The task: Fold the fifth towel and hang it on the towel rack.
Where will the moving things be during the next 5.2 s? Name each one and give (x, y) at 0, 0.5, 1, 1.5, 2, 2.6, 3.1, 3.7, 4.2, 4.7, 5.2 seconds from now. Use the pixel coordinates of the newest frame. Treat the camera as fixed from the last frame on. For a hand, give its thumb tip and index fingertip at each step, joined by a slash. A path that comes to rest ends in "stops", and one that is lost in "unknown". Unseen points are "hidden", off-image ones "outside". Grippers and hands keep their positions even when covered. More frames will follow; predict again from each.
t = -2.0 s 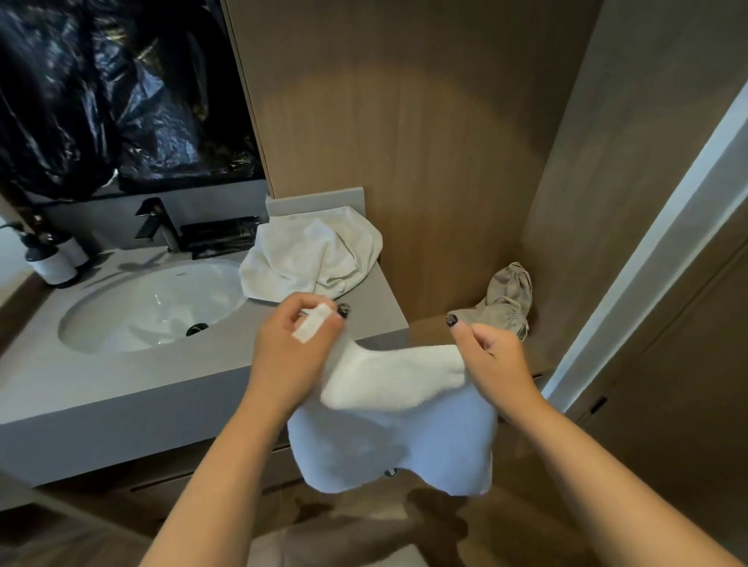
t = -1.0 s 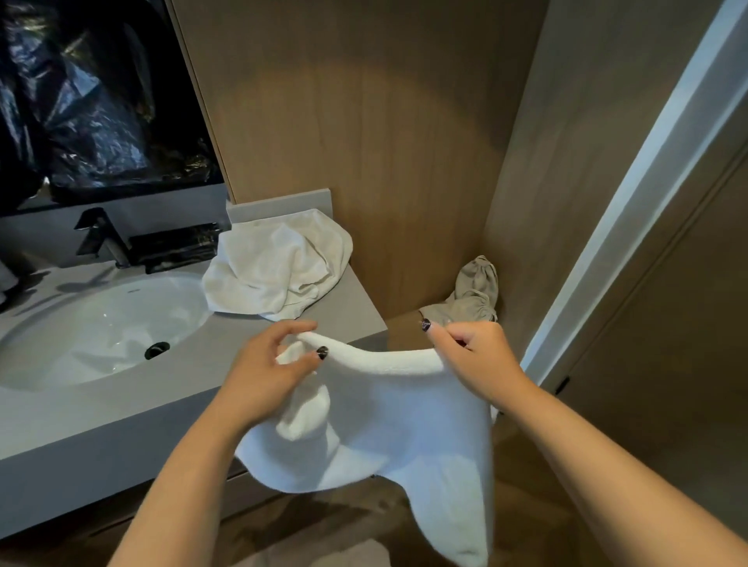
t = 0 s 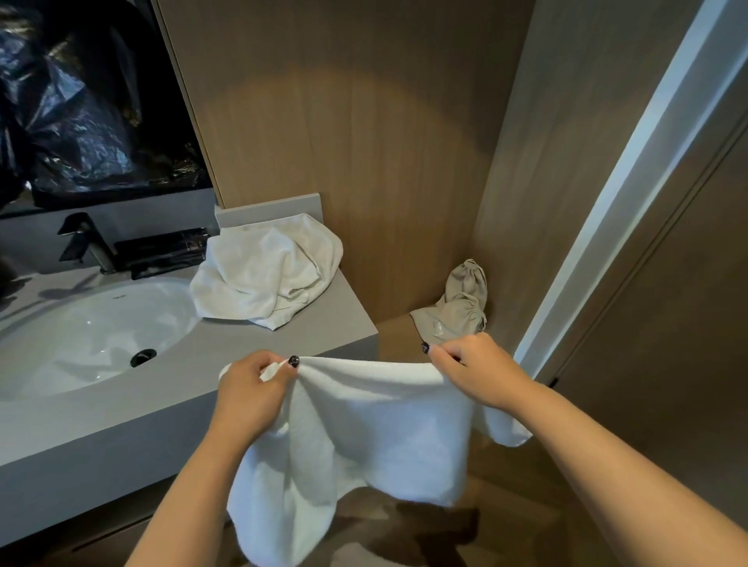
white hand towel: (368, 430) (399, 480) (378, 432) (356, 440) (360, 474) (353, 448) (390, 463) (379, 447) (421, 423) (388, 379) (341, 389)
left hand: (289, 360)/(292, 367) (381, 398)/(377, 405) (324, 368)/(324, 377) (315, 364)/(288, 339) (349, 362)/(350, 353) (359, 340)/(371, 319) (376, 356)/(370, 349) (400, 376)/(393, 368) (398, 402)/(364, 437) (292, 377)/(268, 407) (217, 365)/(220, 360)
right hand: (427, 345)/(462, 374) (378, 376)/(419, 395) (428, 378)/(465, 393) (400, 359)/(426, 376) (379, 415)/(363, 385) (383, 361)/(384, 353) (394, 345)/(394, 338) (420, 325)/(413, 321) (470, 265)/(470, 271) (499, 276)/(494, 281) (466, 299)/(461, 295)

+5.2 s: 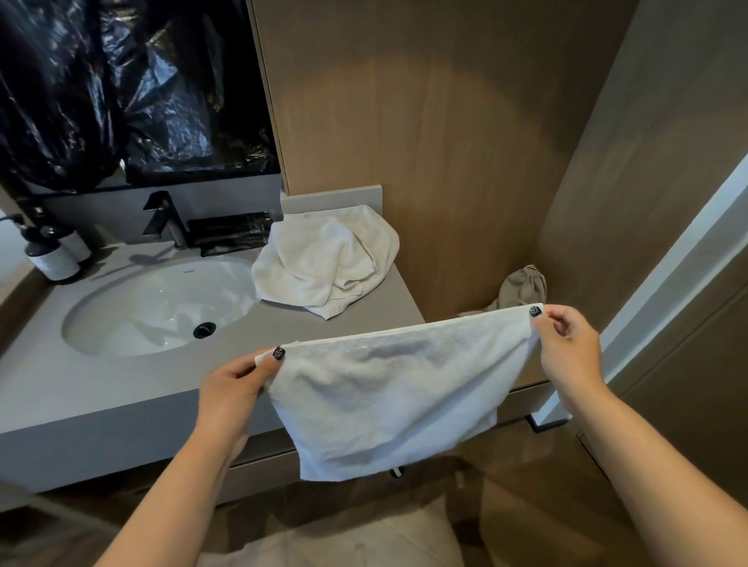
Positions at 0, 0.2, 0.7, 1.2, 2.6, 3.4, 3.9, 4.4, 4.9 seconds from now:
white hand towel: (397, 392) (364, 391) (313, 351) (330, 333) (321, 308) stops
left hand: (280, 352)/(281, 347) (253, 352)/(250, 348) (217, 344)/(213, 337) (245, 320)/(241, 319) (303, 267)/(293, 249) (284, 284)/(265, 266) (282, 288)/(263, 270) (294, 329)/(284, 309) (310, 338)/(297, 319)
right hand: (542, 313)/(536, 308) (493, 322)/(489, 319) (436, 300)/(429, 298) (392, 285)/(398, 282) (348, 253)/(346, 232) (345, 268)/(351, 247) (336, 272)/(337, 251) (363, 308)/(372, 286) (333, 344)/(334, 320)

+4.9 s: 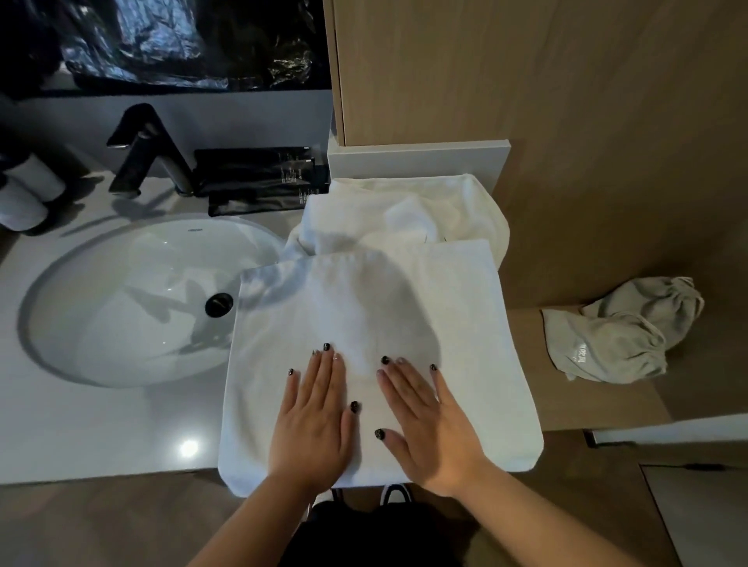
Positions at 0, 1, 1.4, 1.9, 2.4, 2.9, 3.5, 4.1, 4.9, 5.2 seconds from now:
white hand towel: (376, 360) (369, 398) (365, 392) (355, 429) (362, 429) (368, 427) (358, 433) (327, 464) (357, 349) (361, 343)
left hand: (349, 405)/(333, 361) (248, 503)/(231, 512) (266, 493)/(255, 480) (255, 535)/(236, 548) (227, 541)/(240, 547) (229, 531)/(244, 542) outside/(230, 546) (157, 541)/(165, 531) (221, 287)/(228, 303) (243, 277)/(252, 292)
right hand: (384, 424)/(388, 373) (379, 515)/(356, 505) outside (288, 563)/(292, 549) (371, 515)/(376, 497) (535, 525)/(546, 514) (555, 538)/(543, 507) (577, 564)/(580, 566) (505, 289)/(503, 289) (494, 289)/(490, 290)

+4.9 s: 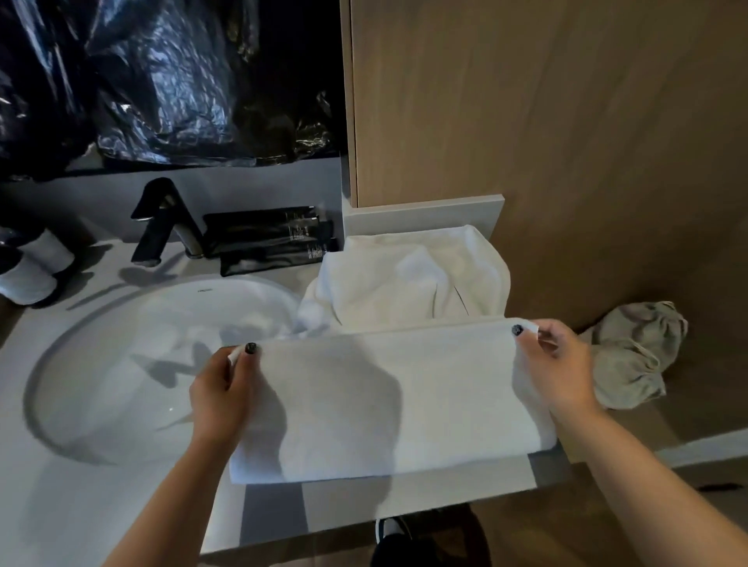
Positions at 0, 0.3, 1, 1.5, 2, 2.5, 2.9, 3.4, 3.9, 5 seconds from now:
white hand towel: (389, 400) (388, 397) (376, 406) (348, 513) (364, 509) (378, 463) (372, 462) stops
left hand: (246, 348)/(254, 364) (264, 336)/(271, 350) (244, 349)/(264, 363) (124, 487)/(163, 473) (180, 457)/(184, 438) (231, 426)/(205, 396) (338, 452)/(318, 405) (274, 461)/(237, 414) (294, 449)/(278, 401) (223, 545)/(155, 533)
right hand: (520, 329)/(518, 329) (505, 328)/(502, 330) (499, 369)/(488, 353) (548, 422)/(541, 404) (516, 411)/(511, 410) (491, 373)/(497, 353) (353, 461)/(354, 407) (421, 417)/(443, 360) (401, 422)/(408, 368) (449, 491)/(452, 445)

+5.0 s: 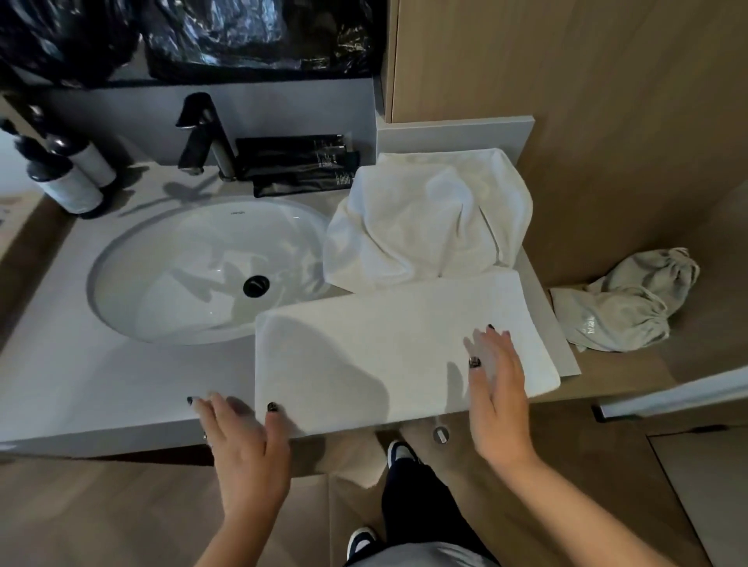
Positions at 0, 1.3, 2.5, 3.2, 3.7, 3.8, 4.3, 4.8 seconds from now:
white hand towel: (400, 353) (396, 358) (419, 354) (414, 313) (414, 314) (414, 314) (411, 305) (410, 303)
left hand: (274, 402)/(216, 391) (277, 416)/(278, 421) (269, 295)/(248, 325) (283, 276)/(292, 275) (293, 302)/(277, 304) (306, 291)/(297, 304) (285, 275)/(281, 284) (396, 311)/(383, 271)
right hand: (471, 363)/(474, 332) (521, 381)/(525, 385) (579, 290)/(589, 302) (523, 264)/(521, 265) (516, 273)/(522, 272) (508, 271)/(515, 281) (524, 253)/(527, 256) (410, 318)/(400, 279)

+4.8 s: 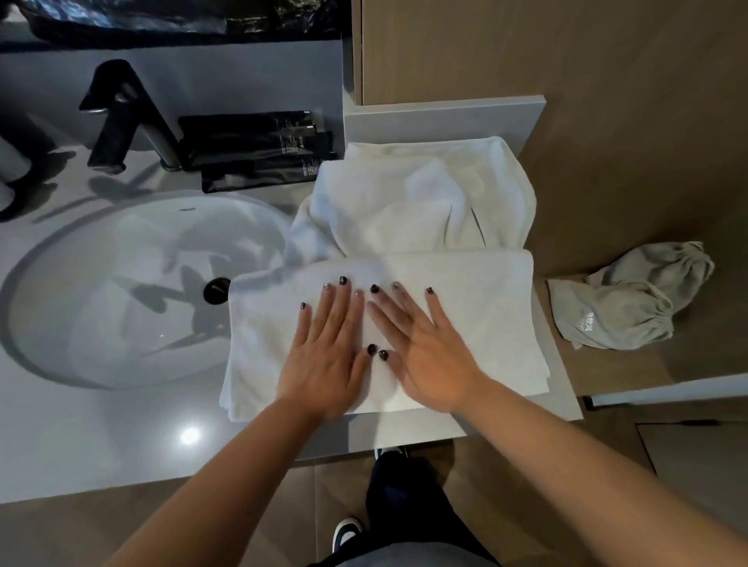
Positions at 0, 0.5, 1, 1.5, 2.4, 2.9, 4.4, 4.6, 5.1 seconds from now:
white hand towel: (386, 333) (389, 333) (389, 370) (379, 394) (394, 396) stops
left hand: (367, 346)/(353, 293) (357, 322)/(313, 236) (319, 354)/(321, 335) (228, 394)/(234, 364) (253, 388)/(251, 383) (261, 412)/(220, 404) (326, 427)/(276, 370) (301, 422)/(242, 369) (343, 410)/(315, 353)
right hand: (385, 352)/(373, 303) (428, 305)/(445, 231) (474, 349)/(473, 345) (524, 371)/(513, 332) (532, 351)/(532, 348) (531, 384)/(548, 369) (470, 393)/(488, 329) (488, 382)/(521, 320) (450, 387)/(460, 337)

